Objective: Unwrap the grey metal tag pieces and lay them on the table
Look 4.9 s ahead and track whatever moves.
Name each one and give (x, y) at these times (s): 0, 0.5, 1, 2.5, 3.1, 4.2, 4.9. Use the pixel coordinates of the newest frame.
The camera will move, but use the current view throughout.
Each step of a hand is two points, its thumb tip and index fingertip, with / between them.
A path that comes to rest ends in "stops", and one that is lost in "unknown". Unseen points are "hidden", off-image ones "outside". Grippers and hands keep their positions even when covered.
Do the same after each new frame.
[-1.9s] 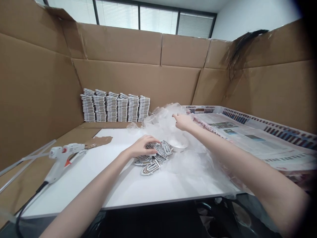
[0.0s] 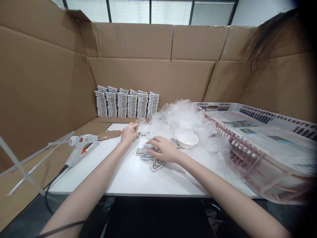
pile of grey metal tags: (154, 151) (158, 139) (160, 134) (165, 138) stops
left hand: (136, 130)/(140, 126) (134, 129)/(138, 125) (136, 128)/(139, 125) (142, 128)/(144, 126) (143, 129)/(145, 126) (145, 129)/(146, 127) (146, 129)/(145, 124)
right hand: (148, 151)/(147, 145) (146, 143)/(144, 138) (150, 133)/(150, 130) (184, 138)/(180, 137) (182, 136)/(185, 138) unknown

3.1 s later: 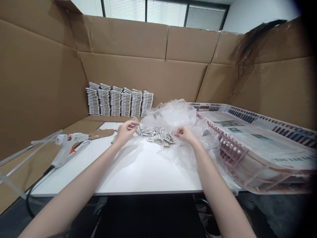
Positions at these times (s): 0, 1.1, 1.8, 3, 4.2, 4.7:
grey pointed metal tag: (138, 130) (139, 130) (140, 131) (143, 132) (152, 133) (152, 134)
left hand: (137, 128)/(139, 125) (139, 128)/(140, 126) (140, 127)/(139, 123) (144, 129)/(146, 127) (150, 131)/(153, 130) (151, 135)/(152, 132)

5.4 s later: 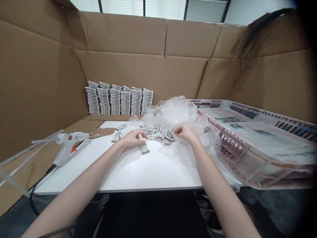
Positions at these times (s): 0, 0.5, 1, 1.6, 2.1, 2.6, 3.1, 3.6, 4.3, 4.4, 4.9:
grey pointed metal tag: hidden hidden (149, 129) (152, 130) (152, 129) (152, 129) (153, 131) (155, 128) (155, 129) (155, 129) (142, 135)
left hand: (146, 142)/(147, 140) (149, 137)/(153, 137) (148, 130)/(151, 130) (146, 130)/(151, 129) (149, 127)/(148, 120) (151, 129)/(150, 122) (151, 130)/(152, 124) (152, 130)/(153, 124) (154, 132)/(153, 126) (153, 132)/(153, 126) (141, 134)/(143, 131)
right hand: (177, 136)/(174, 134) (177, 129)/(177, 130) (168, 122)/(169, 122) (156, 128)/(158, 128) (158, 127)/(160, 129) (155, 130)/(160, 131) (156, 132)/(161, 133) (155, 133)/(165, 130) (154, 134)/(160, 129) (154, 133)/(160, 129) (173, 130)/(174, 132)

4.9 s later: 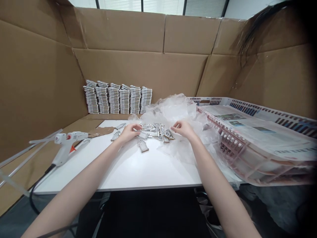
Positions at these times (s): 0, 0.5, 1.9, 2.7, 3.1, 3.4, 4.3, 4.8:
grey pointed metal tag: (142, 134) (143, 140) (147, 143) stops
left hand: (141, 133)/(142, 130) (143, 138)/(145, 137) (148, 133)/(152, 130) (150, 128)/(152, 125) (152, 129)/(155, 127) (152, 130)/(156, 128) (154, 130)/(157, 125) (155, 132)/(156, 126)
right hand: (172, 129)/(174, 130) (178, 136)/(174, 136) (176, 130)/(176, 129) (162, 128)/(160, 118) (155, 133)/(155, 131) (155, 133)/(154, 132) (154, 132)/(156, 132) (152, 132)/(157, 131)

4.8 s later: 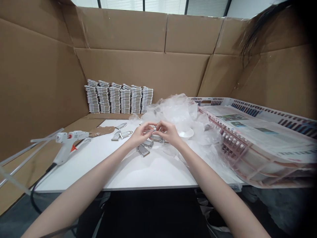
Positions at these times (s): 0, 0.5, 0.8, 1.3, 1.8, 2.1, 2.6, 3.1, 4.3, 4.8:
grey pointed metal tag: (154, 128) (153, 127) (153, 128) (153, 128) (153, 128) (153, 128) (144, 131) (144, 136) hidden hidden
grey pointed metal tag: hidden hidden hidden hidden hidden hidden (157, 139) (157, 139) (156, 137) (151, 132)
left hand: (156, 132)/(157, 126) (153, 129)/(154, 123) (154, 131)/(155, 124) (154, 131)/(154, 125) (155, 132)/(155, 126) (155, 131)/(155, 126) (145, 131)/(146, 129) (143, 136)/(145, 135) (155, 141)/(157, 134) (152, 134)/(151, 131)
right hand: (153, 132)/(157, 130) (155, 133)/(157, 128) (155, 133)/(156, 128) (154, 133)/(156, 128) (155, 130)/(156, 130) (155, 130)/(158, 130) (167, 123)/(166, 123) (178, 132)/(174, 129) (175, 127)/(176, 129) (177, 117)/(179, 119)

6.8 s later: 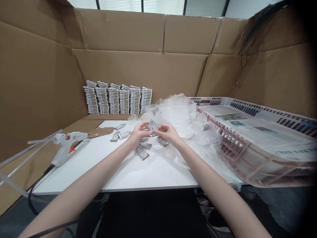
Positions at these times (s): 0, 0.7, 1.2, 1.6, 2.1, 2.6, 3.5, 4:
grey pointed metal tag: (153, 126) (151, 130) (155, 144) stops
grey pointed metal tag: hidden hidden (163, 141) (163, 141) (164, 143) (163, 141) (150, 131) (155, 129)
left hand: (154, 132)/(151, 124) (153, 132)/(151, 128) (155, 140)/(155, 139) (160, 140)/(162, 138) (160, 143)/(162, 139) (160, 144)/(162, 138) (156, 131)/(155, 130) (152, 127)/(153, 127)
right hand: (152, 131)/(158, 133) (155, 134)/(156, 134) (174, 128)/(175, 130) (179, 132)/(178, 131) (178, 135)/(177, 135) (175, 130)/(178, 132) (167, 117)/(167, 120) (158, 127)/(158, 127)

